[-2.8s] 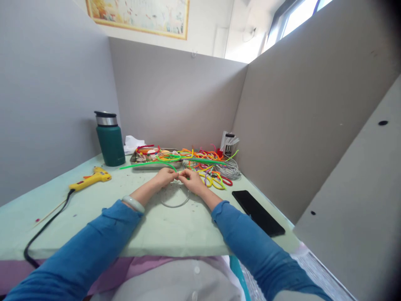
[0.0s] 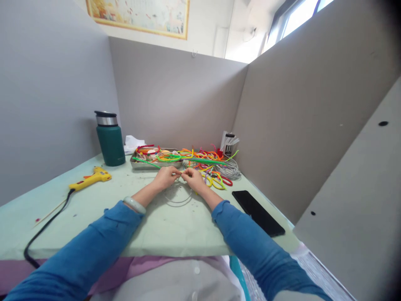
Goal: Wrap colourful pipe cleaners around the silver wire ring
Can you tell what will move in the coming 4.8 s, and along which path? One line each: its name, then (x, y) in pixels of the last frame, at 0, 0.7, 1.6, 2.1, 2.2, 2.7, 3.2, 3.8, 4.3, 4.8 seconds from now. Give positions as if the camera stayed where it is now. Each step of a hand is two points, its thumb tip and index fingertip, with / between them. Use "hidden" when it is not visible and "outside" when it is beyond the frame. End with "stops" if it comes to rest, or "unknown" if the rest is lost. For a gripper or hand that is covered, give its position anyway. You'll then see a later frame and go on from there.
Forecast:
green pipe cleaner: (157, 166) (154, 174) (151, 176) (151, 178) (150, 180) (149, 181) (149, 181) (153, 177) (166, 189) (170, 183)

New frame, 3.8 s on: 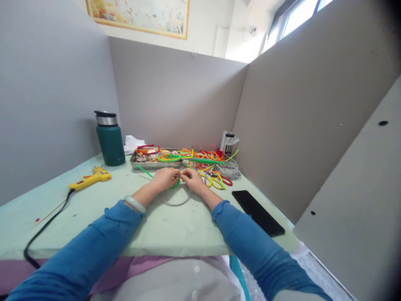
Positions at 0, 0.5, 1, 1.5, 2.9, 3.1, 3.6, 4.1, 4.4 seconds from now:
green pipe cleaner: (153, 177) (166, 189) (170, 183) (153, 161) (151, 168) stops
left hand: (176, 179)/(179, 178) (179, 176)/(181, 177) (184, 172)/(180, 181) (178, 164)/(179, 184) (183, 171)/(180, 179) stops

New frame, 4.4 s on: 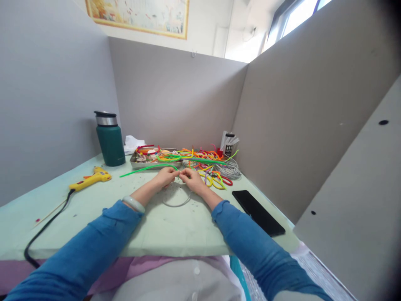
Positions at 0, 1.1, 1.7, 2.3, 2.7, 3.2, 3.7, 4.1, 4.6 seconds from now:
left hand: (183, 171)/(176, 177) (181, 172)/(175, 178) (181, 172)/(175, 179) (180, 170)/(176, 177) (184, 172)/(179, 174) stops

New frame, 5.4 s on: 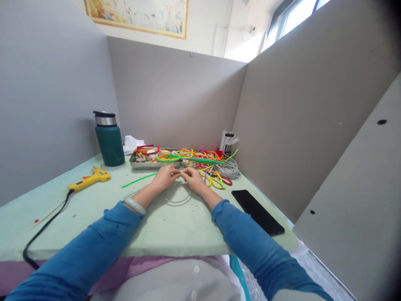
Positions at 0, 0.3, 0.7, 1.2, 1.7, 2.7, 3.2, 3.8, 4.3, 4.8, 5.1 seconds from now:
green pipe cleaner: (150, 175) (150, 174) (149, 181) (150, 177) (139, 189) (160, 191) (164, 192) stops

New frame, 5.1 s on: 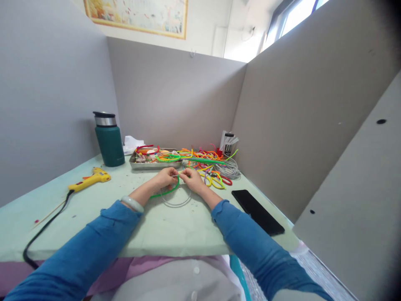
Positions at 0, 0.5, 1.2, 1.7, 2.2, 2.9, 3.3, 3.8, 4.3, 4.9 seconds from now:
green pipe cleaner: (165, 193) (166, 195) (167, 195) (165, 195) (164, 190) (151, 169) (151, 188) (151, 180) (150, 172) (149, 168)
left hand: (179, 182)/(178, 177) (177, 183)/(178, 177) (176, 181)/(179, 177) (178, 177)/(179, 177) (181, 168)/(176, 180) (172, 158)/(177, 176) (182, 178)/(178, 181) stops

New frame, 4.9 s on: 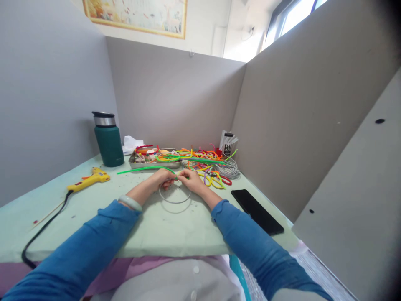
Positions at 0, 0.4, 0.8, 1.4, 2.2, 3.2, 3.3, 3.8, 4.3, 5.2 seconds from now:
green pipe cleaner: (148, 168) (149, 165) (151, 166) (152, 161) (153, 160) (157, 159) (157, 161) (156, 162) (156, 161) (154, 169)
left hand: (179, 177)/(173, 181) (179, 176)/(173, 181) (180, 175)/(173, 180) (181, 173)/(173, 177) (179, 172)/(176, 178) (180, 174)/(180, 173) (180, 173)/(180, 172) (178, 175)/(182, 171) (178, 175)/(182, 171) (180, 175)/(181, 174)

